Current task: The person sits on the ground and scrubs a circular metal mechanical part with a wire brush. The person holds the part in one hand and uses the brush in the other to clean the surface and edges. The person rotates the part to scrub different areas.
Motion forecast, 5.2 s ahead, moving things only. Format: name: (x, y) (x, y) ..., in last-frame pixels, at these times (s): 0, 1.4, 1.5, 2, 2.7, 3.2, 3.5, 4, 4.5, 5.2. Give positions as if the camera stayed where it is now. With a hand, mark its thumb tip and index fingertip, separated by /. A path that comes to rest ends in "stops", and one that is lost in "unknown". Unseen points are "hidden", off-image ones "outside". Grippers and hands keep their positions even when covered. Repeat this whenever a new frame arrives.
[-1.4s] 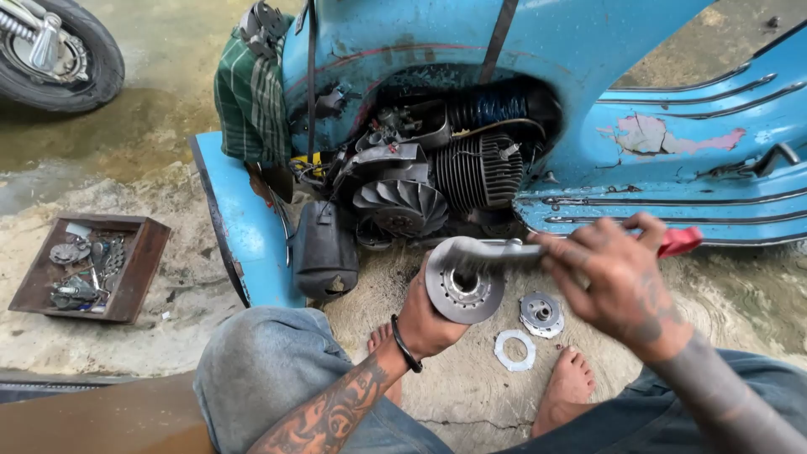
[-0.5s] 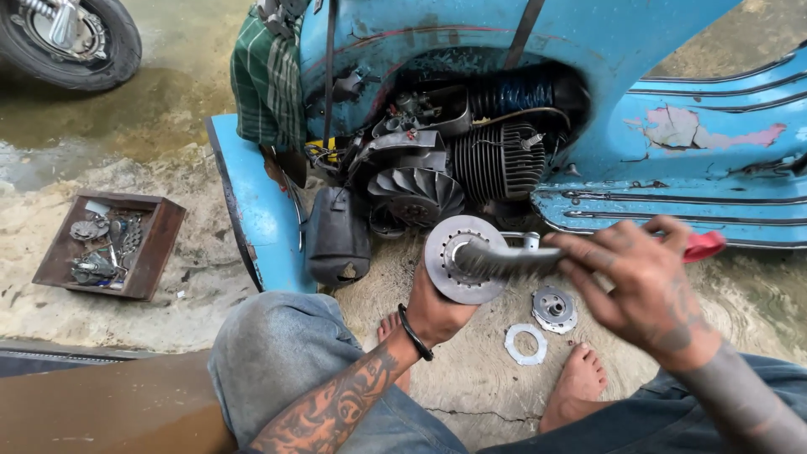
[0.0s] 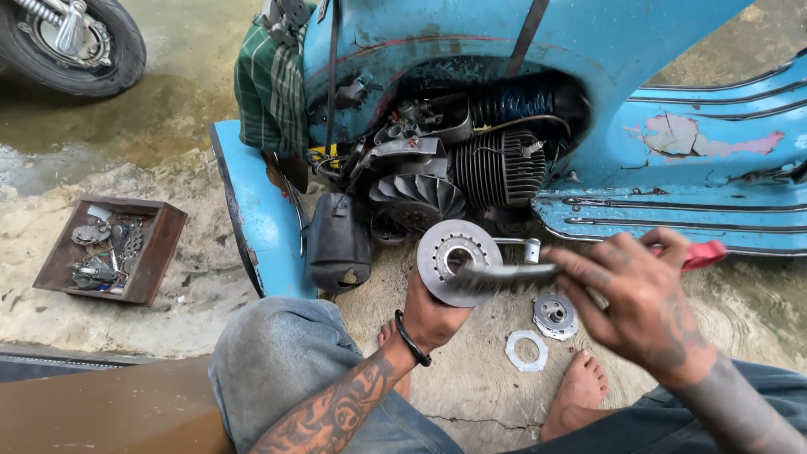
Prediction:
round metal clutch hub: (459, 262) (487, 285) (486, 286) (488, 287) (494, 293) (490, 285) (484, 279) (479, 278) (475, 269) (466, 248)
red-handled wire brush: (586, 266) (579, 274) (566, 284) (606, 246) (589, 252) (552, 290) (563, 277) (580, 259) (571, 250) (565, 223)
left hand: (486, 288)/(465, 248) (497, 317)/(487, 253) (511, 313)/(501, 261) (497, 315)/(483, 260) (501, 318)/(494, 273) (508, 311)/(491, 259) (500, 313)/(487, 252) (501, 297)/(479, 246) (500, 292)/(474, 235) (489, 265)/(462, 218)
right hand: (556, 285)/(551, 253) (550, 290)/(541, 261) (544, 299)/(526, 267) (577, 250)/(568, 227) (563, 266)/(554, 235) (533, 305)/(514, 274) (544, 294)/(527, 265) (563, 271)/(557, 256) (549, 267)/(545, 242) (544, 240)/(535, 214)

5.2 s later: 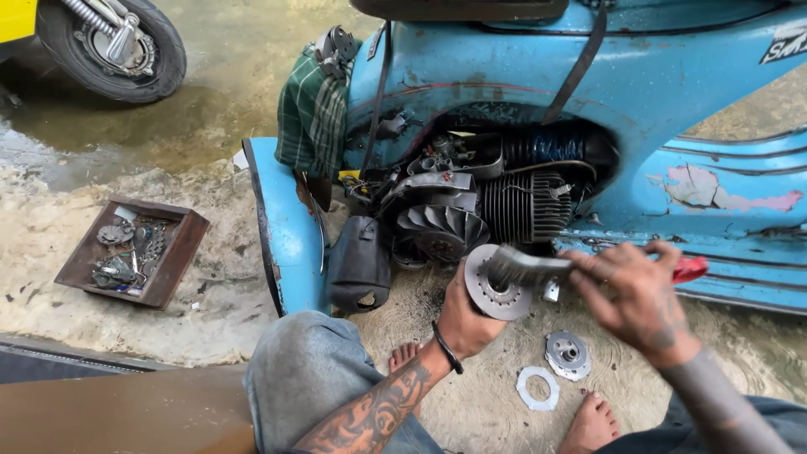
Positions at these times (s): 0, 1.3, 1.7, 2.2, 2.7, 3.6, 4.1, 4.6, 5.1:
round metal clutch hub: (498, 282) (509, 305) (519, 318) (516, 314) (524, 320) (521, 314) (523, 319) (514, 305) (511, 302)
red-handled wire brush: (595, 267) (618, 306) (638, 297) (596, 313) (595, 308) (597, 305) (648, 281) (584, 316) (621, 292)
left hand: (521, 302)/(496, 252) (528, 336)/(515, 284) (538, 349)/(525, 294) (540, 349)/(527, 300) (542, 349)/(535, 291) (538, 339)/(528, 284) (538, 350)/(525, 294) (539, 338)/(520, 283) (536, 327)/(515, 271)
right hand: (573, 281)/(565, 255) (603, 322)/(591, 293) (611, 309)/(604, 280) (577, 325)/(564, 298) (581, 322)/(570, 297) (582, 319)/(574, 293) (614, 286)/(612, 259) (567, 329)/(555, 297) (590, 305)/(586, 276)

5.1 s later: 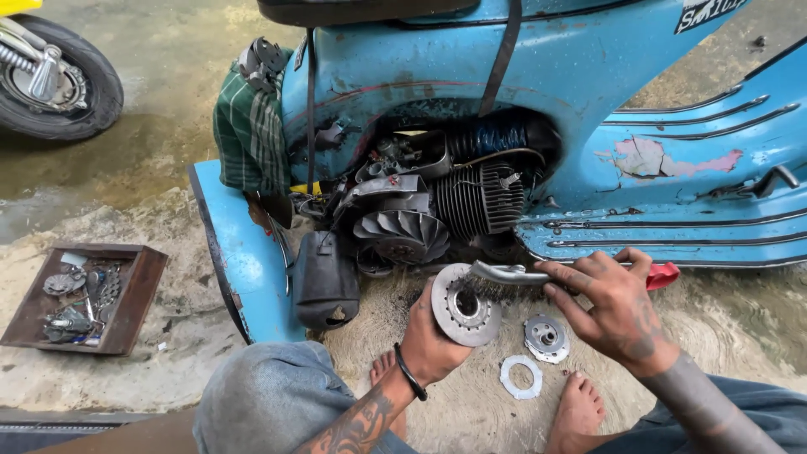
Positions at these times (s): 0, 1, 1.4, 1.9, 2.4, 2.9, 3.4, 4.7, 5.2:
round metal clutch hub: (465, 304) (458, 298) (456, 297) (467, 306) (479, 320) (482, 321) (481, 322) (459, 299) (449, 292)
red-handled wire brush: (574, 276) (577, 271) (564, 274) (533, 308) (567, 268) (529, 315) (559, 282) (539, 313) (578, 273)
left hand: (492, 327)/(465, 271) (480, 320)/(456, 271) (487, 315)/(460, 267) (492, 330)/(468, 274) (494, 341)/(481, 305) (505, 345)/(495, 296) (497, 345)/(489, 299) (489, 324)/(462, 271) (478, 317)/(455, 265)
right hand: (547, 294)/(539, 265) (552, 286)/(546, 260) (542, 290)/(536, 264) (520, 325)/(508, 296) (543, 280)/(536, 257) (512, 330)/(498, 303) (537, 301)/(532, 272) (526, 329)/(515, 300) (550, 284)/(549, 265)

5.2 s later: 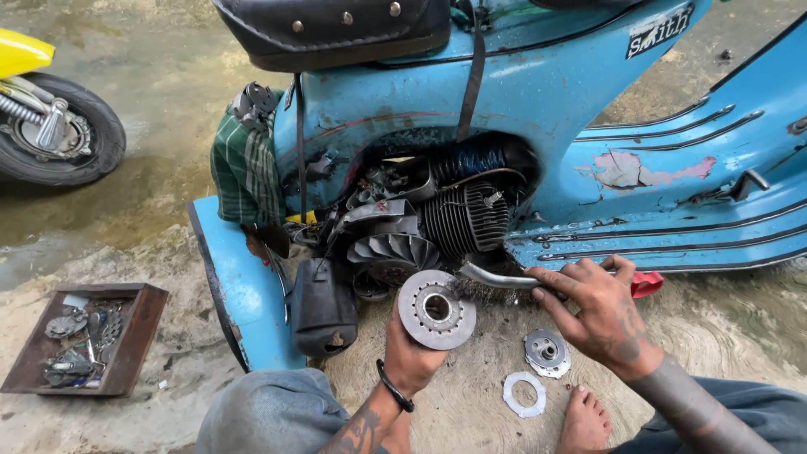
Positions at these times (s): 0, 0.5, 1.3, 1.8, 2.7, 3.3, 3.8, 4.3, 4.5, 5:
round metal clutch hub: (436, 309) (446, 314) (468, 337) (474, 344) (455, 323) (449, 318) (446, 317) (440, 319) (448, 319) (454, 320)
red-handled wire brush: (560, 282) (522, 332) (525, 315) (553, 290) (531, 319) (531, 320) (555, 290) (533, 320) (560, 284) (519, 328)
left hand: (466, 332)/(441, 282) (474, 333)/(447, 288) (487, 361)/(489, 314) (487, 373)/(478, 320) (475, 354)/(451, 297) (474, 349)/(445, 290) (465, 342)/(441, 289) (468, 340)/(443, 285) (469, 345)/(446, 290) (477, 348)/(454, 297)
right hand: (534, 295)/(531, 277) (506, 346)/(490, 317) (513, 332)/(500, 307) (532, 309)/(523, 277) (521, 336)/(508, 306) (518, 338)/(506, 309) (538, 307)/(527, 276) (520, 334)/(509, 307) (539, 301)/(530, 271) (503, 344)/(490, 315)

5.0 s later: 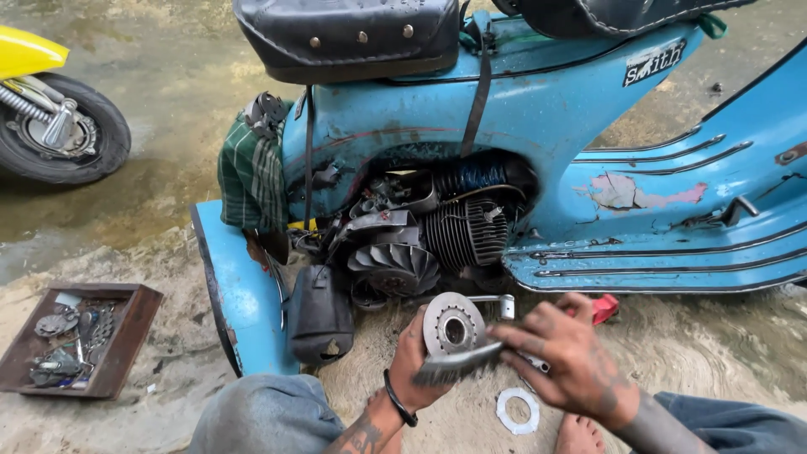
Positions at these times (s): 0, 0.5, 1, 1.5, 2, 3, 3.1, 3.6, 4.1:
round metal clutch hub: (454, 330) (465, 345) (454, 332) (457, 335) (460, 333) (454, 330) (455, 333) (449, 329) (449, 330)
red-handled wire brush: (518, 340) (540, 307) (530, 333) (551, 305) (535, 324) (524, 335) (551, 302) (535, 325) (548, 307)
left hand: (477, 358)/(455, 307) (484, 377)/(463, 307) (474, 362)/(452, 305) (471, 361)/(455, 300) (481, 353)/(464, 313) (475, 361)/(451, 304) (470, 358)/(450, 300) (469, 354)/(447, 304) (466, 353)/(447, 301)
right hand: (501, 356)/(490, 327) (523, 326)/(516, 298) (515, 350)/(503, 318) (531, 319)/(523, 291) (519, 340)/(507, 313) (514, 351)/(499, 319) (531, 319)/(525, 291) (516, 341)/(506, 313) (530, 319)/(521, 294)

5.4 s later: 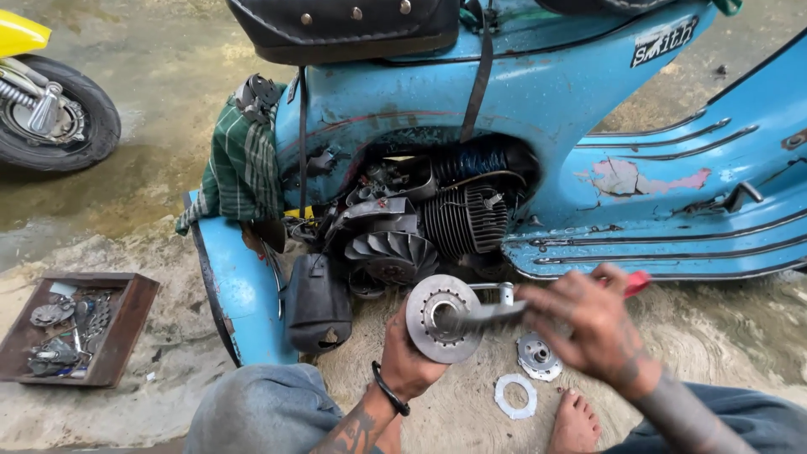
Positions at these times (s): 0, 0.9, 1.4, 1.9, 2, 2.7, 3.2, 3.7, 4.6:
round metal clutch hub: (444, 319) (457, 327) (467, 343) (465, 337) (466, 339) (467, 343) (469, 343) (463, 329) (469, 330)
red-handled wire brush: (545, 304) (523, 337) (552, 293) (520, 335) (522, 331) (524, 333) (545, 297) (514, 341) (544, 287)
left hand: (464, 352)/(443, 294) (475, 363)/(454, 295) (478, 367)/(466, 315) (475, 369)/(462, 311) (476, 370)/(459, 307) (482, 373)/(472, 316) (490, 375)/(473, 318) (480, 359)/(460, 300) (486, 355)/(465, 320)
right hand: (527, 318)/(519, 295) (507, 350)/(492, 322) (532, 308)/(521, 279) (502, 351)/(492, 326) (505, 345)/(494, 322) (508, 348)/(492, 321) (525, 313)/(521, 283) (497, 356)/(484, 328) (524, 298)/(523, 280)

